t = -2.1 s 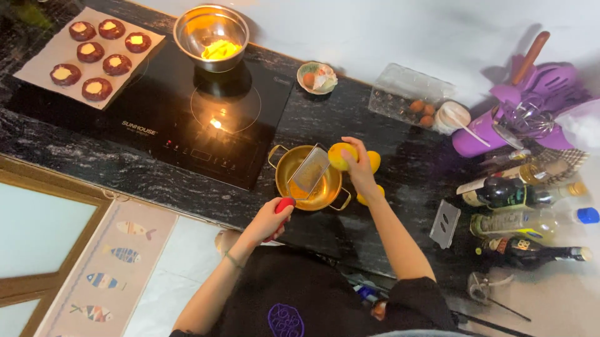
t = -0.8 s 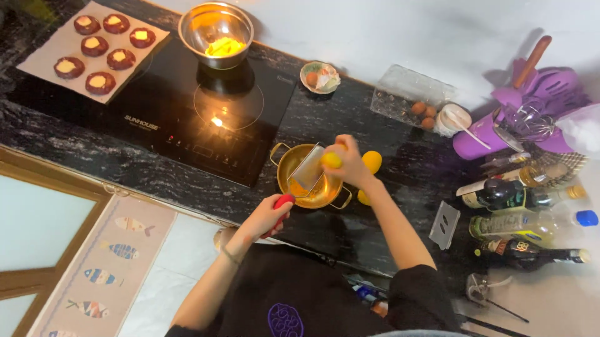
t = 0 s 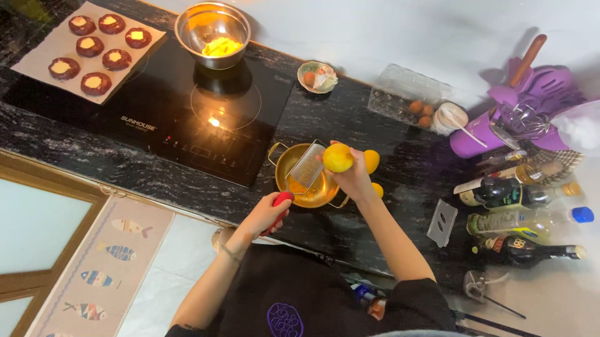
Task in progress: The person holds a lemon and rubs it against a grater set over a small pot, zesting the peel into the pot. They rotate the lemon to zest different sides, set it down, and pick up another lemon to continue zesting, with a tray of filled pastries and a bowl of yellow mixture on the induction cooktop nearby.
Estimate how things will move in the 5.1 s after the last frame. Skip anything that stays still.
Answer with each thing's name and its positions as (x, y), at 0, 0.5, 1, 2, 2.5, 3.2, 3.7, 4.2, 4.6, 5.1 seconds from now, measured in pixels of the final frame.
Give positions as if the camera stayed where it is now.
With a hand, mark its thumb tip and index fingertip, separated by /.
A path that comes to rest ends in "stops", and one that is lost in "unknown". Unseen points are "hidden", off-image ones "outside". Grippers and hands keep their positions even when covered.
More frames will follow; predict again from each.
yellow lemon: (337, 157) (321, 164) (314, 168) (334, 154) (318, 164) (314, 170) (311, 176) (341, 159) (329, 160) (312, 173)
right hand: (350, 148)/(332, 144) (311, 172)/(320, 148) (308, 172)/(314, 151) (346, 138)/(328, 139) (313, 179)/(319, 150) (307, 181)/(309, 160) (307, 184)/(308, 160) (356, 143)/(334, 147) (324, 162)/(327, 144) (303, 181)/(306, 160)

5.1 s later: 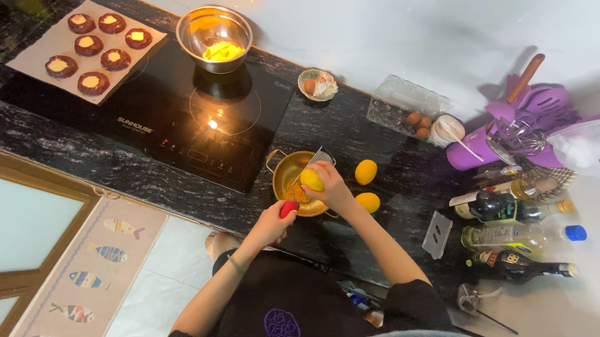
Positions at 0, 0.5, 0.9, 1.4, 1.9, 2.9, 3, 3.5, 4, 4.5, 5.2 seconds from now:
yellow lemon: (313, 180) (333, 164) (330, 175) (342, 171) (322, 178) (337, 164) (334, 172) (348, 169) (353, 172) (335, 173) (342, 175)
metal grater with red handle: (297, 183) (298, 179) (301, 182) (303, 182) (302, 180) (299, 180) (299, 183) (307, 182) stops
left hand: (295, 212)/(295, 210) (287, 214)/(287, 211) (290, 215)/(291, 213) (290, 212)/(289, 214) (294, 209)/(294, 208) (286, 213)/(287, 212) (285, 207)/(287, 207) (281, 196)/(273, 200) (265, 190)/(258, 173) (288, 184)/(283, 181) (296, 207)/(291, 213)
right hand: (303, 187)/(308, 166) (325, 170)/(334, 153) (325, 183)/(323, 174) (351, 159)/(336, 158) (317, 181)/(323, 164) (329, 168)/(337, 152) (339, 161)/(333, 156) (358, 156)/(341, 159) (365, 159)/(347, 159) (349, 162)/(330, 159) (358, 167)/(336, 155)

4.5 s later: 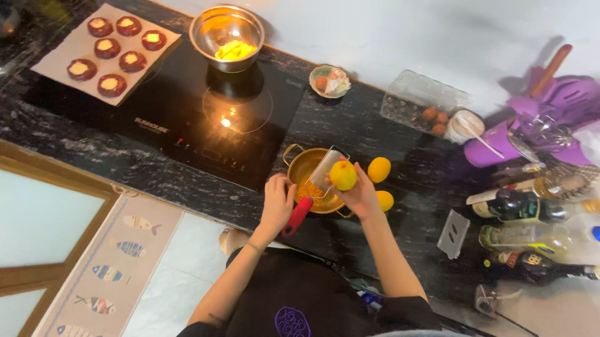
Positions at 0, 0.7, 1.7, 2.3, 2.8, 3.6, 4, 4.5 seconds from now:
yellow lemon: (343, 175) (351, 177) (329, 173) (341, 166) (342, 169) (325, 178) (319, 184) (344, 166)
left hand: (296, 186)/(291, 183) (305, 209)/(299, 215) (305, 211)/(300, 213) (294, 213)/(290, 218) (296, 212)/(293, 216) (302, 214)/(297, 216) (294, 212)/(287, 213) (291, 211)/(284, 214)
right hand: (358, 163)/(339, 160) (367, 169)/(344, 157) (318, 183)/(323, 160) (344, 176)/(337, 152) (354, 165)/(338, 157) (318, 188)/(314, 174) (316, 192)/(313, 178) (352, 158)/(342, 148)

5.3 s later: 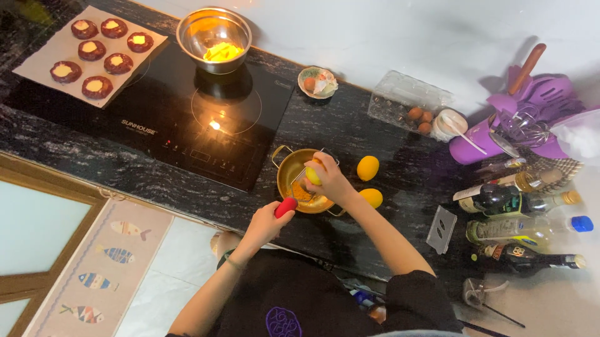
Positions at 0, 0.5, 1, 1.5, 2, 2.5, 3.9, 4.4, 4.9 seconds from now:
yellow lemon: (316, 173) (323, 163) (341, 161) (342, 165) (340, 159) (322, 165) (332, 156) (312, 169) (312, 166)
right hand: (305, 181)/(307, 162) (313, 170)/(313, 154) (351, 143)/(331, 151) (350, 148)/(330, 150) (353, 143)/(331, 144) (316, 165)/(325, 149) (345, 144)/(334, 142) (305, 177)/(316, 159) (299, 178)/(302, 159)

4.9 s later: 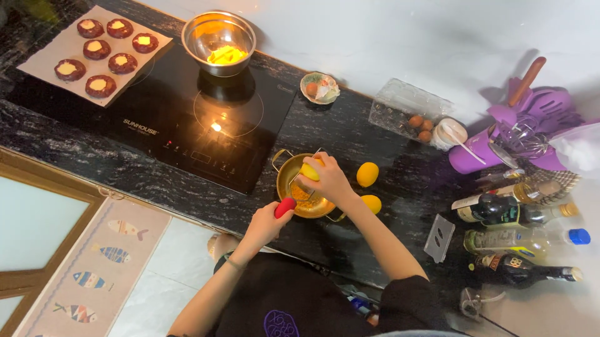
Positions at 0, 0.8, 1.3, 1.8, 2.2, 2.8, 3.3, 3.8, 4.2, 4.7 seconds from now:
yellow lemon: (313, 169) (333, 169) (337, 168) (319, 168) (314, 172) (338, 166) (340, 160) (329, 161) (306, 177) (323, 165)
metal grater with red handle: (298, 182) (300, 189) (304, 182) (302, 183) (299, 186) (301, 180) (303, 179) (306, 180) (297, 187) (307, 191)
left hand: (293, 211)/(286, 215) (282, 219)/(273, 219) (286, 214)/(280, 217) (293, 211)/(286, 215) (295, 213)/(289, 214) (286, 214)/(278, 217) (288, 211)/(282, 215) (292, 211)/(286, 214) (291, 212)/(285, 214) (291, 220)/(283, 222)
right hand: (300, 180)/(304, 162) (325, 181)/(321, 169) (348, 150)/(328, 157) (309, 175)/(313, 162) (305, 184)/(307, 171) (349, 154)/(335, 153) (361, 146)/(332, 150) (332, 154)/(327, 148) (295, 188)/(300, 170) (318, 177)/(315, 167)

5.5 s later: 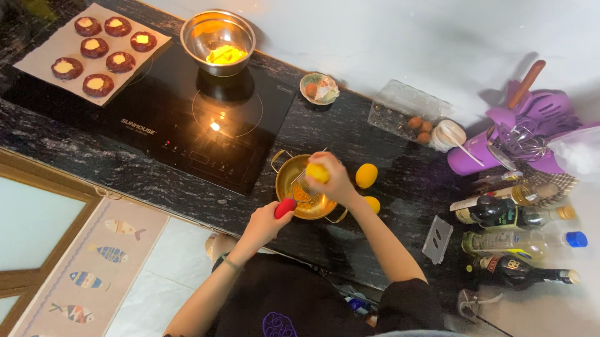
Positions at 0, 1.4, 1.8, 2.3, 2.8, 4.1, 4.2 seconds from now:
yellow lemon: (318, 172) (339, 168) (339, 164) (337, 165) (339, 156) (319, 177) (336, 166)
right hand: (310, 176)/(313, 160) (354, 156)/(337, 152) (354, 151)/(339, 148) (345, 155)/(336, 149) (328, 161)/(334, 146) (309, 182)/(312, 166) (325, 169)/(330, 155)

